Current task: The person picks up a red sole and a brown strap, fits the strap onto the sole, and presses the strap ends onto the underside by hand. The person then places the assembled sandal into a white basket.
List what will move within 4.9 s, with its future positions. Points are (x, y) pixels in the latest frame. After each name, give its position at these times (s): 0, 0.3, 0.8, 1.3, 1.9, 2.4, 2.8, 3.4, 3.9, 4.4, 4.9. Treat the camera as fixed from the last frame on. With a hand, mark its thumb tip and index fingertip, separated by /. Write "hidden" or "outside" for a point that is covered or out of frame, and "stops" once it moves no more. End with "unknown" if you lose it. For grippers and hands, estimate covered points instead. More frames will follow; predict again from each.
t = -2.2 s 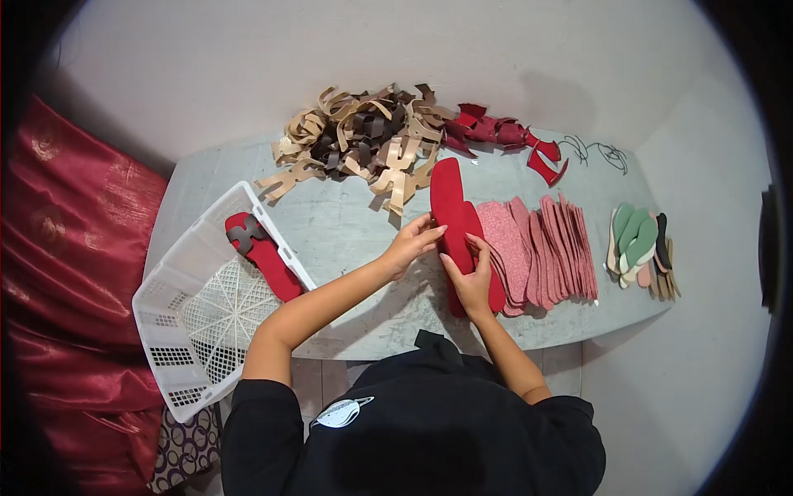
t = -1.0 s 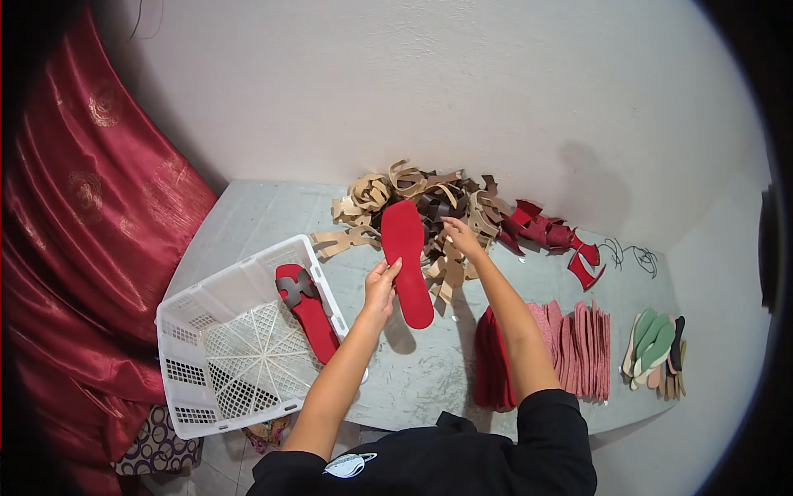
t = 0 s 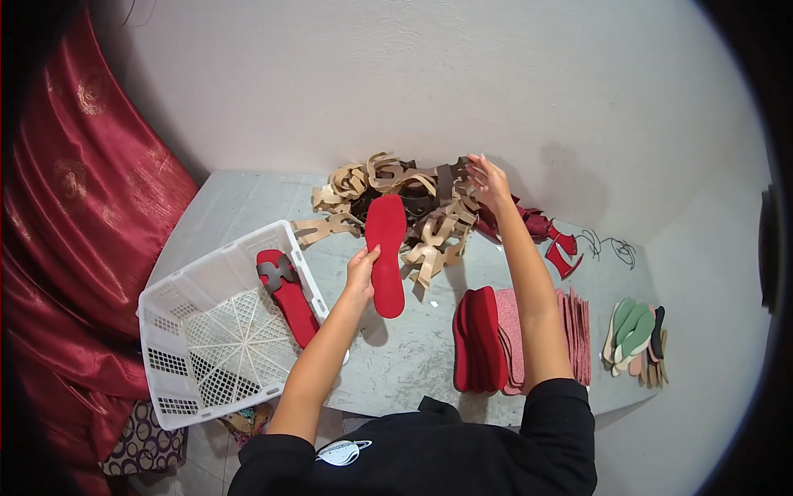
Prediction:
red sandal sole: (387, 255) (399, 269) (418, 293) (425, 297) (424, 305) (423, 304) (422, 304) (420, 300) (422, 318) stops
dark brown H-shaped strap: (445, 177) (466, 198) (470, 219) (449, 269) (448, 277) (443, 277) (440, 277) (435, 275) (443, 300) (445, 313) (441, 308)
left hand: (379, 246)/(382, 241) (394, 256)/(400, 257) (417, 280)/(425, 282) (426, 282)/(434, 286) (429, 283)/(435, 295) (426, 278)/(431, 296) (428, 282)/(430, 295) (426, 280)/(428, 287) (436, 305)/(435, 306) (435, 314)/(434, 316) (431, 309)/(428, 307)
right hand: (481, 154)/(470, 155) (489, 177)/(488, 176) (508, 231)/(508, 221) (488, 281)/(489, 270) (486, 287)/(485, 276) (481, 289)/(481, 277) (479, 288)/(478, 276) (477, 292)/(479, 279) (459, 306)/(467, 274) (461, 307)/(457, 289) (454, 308)/(458, 284)

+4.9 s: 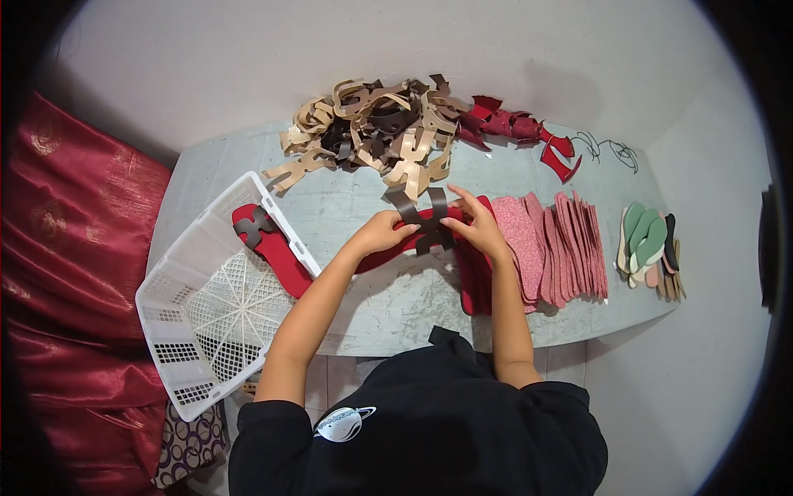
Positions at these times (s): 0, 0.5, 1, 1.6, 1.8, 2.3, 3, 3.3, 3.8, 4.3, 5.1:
red sandal sole: (406, 242) (403, 219) (398, 245) (386, 277) stops
dark brown H-shaped strap: (429, 226) (427, 227) (420, 249) (408, 271) (408, 274) (406, 277) stops
left hand: (419, 229)/(417, 228) (408, 233)/(426, 213) (408, 266)/(408, 238) (398, 294)/(403, 282) (397, 297)/(403, 286) (393, 303)/(404, 291) (393, 305)/(403, 292) (389, 302)/(402, 291) (404, 324)/(403, 282) (420, 262)/(410, 245) (416, 254)/(410, 252)
right hand: (444, 223)/(444, 196) (454, 238)/(449, 222) (444, 260)/(442, 251) (423, 290)/(421, 283) (424, 297)/(421, 288) (429, 311)/(415, 293) stops

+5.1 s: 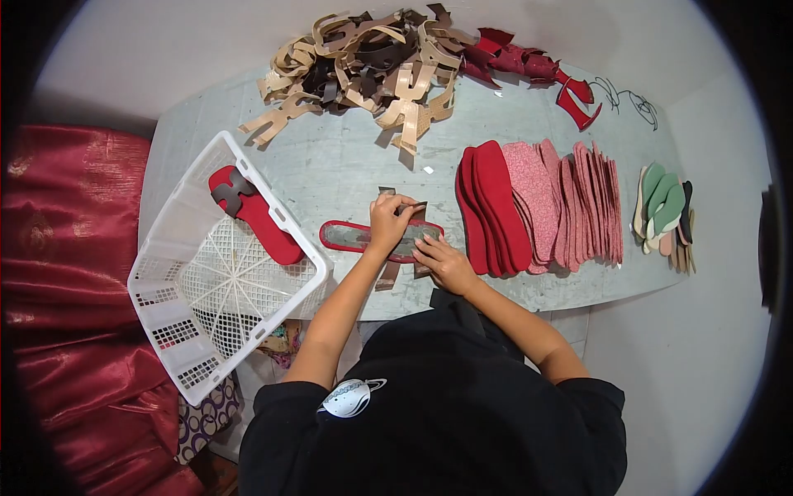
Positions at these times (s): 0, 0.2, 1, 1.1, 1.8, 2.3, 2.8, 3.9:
left hand: (416, 207)/(410, 205) (413, 213)/(414, 210) (413, 217)/(416, 215) (413, 217)/(416, 215) (412, 232)/(418, 228) (412, 236)/(418, 232) (410, 239)/(415, 234) (411, 253)/(417, 242)

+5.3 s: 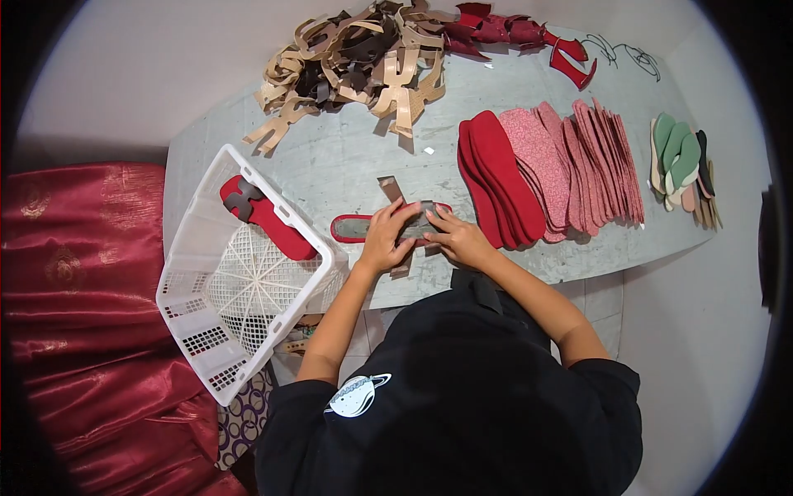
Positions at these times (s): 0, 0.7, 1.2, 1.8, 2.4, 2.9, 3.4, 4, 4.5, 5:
left hand: (416, 242)/(421, 215) (421, 217)/(408, 206) stops

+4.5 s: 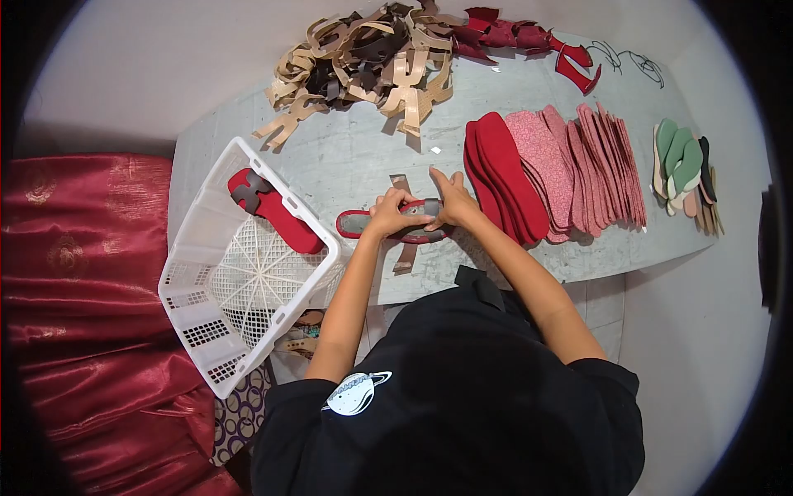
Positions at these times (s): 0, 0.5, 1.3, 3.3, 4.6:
left hand: (427, 221)/(413, 207) (427, 219)/(413, 204) (406, 199)/(380, 178) (398, 221)/(405, 213) (406, 231)/(413, 224)
right hand: (431, 234)/(433, 169) (433, 233)/(433, 193) (431, 225)/(430, 203) unknown

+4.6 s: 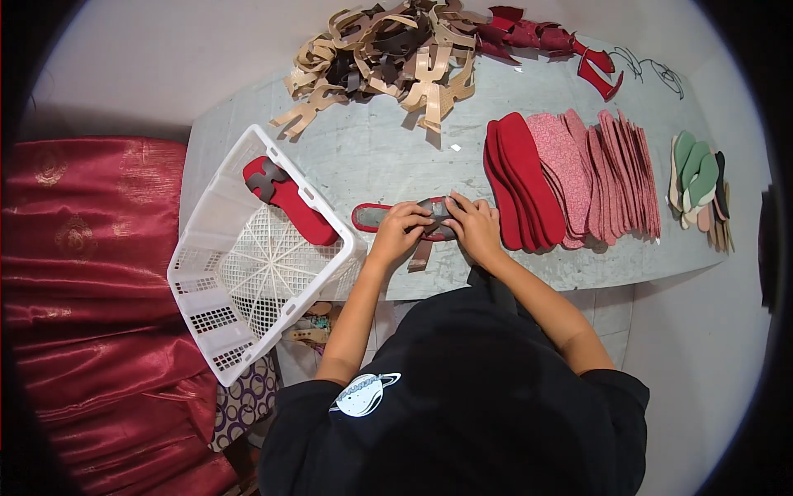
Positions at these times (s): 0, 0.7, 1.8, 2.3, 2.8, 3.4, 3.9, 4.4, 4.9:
left hand: (422, 228)/(429, 222) (422, 231)/(429, 222) (411, 262)/(429, 224) (422, 267)/(431, 226) (417, 257)/(433, 226) (425, 246)/(432, 227) (431, 239)/(427, 234) (431, 235)/(426, 231) (432, 232)/(425, 228)

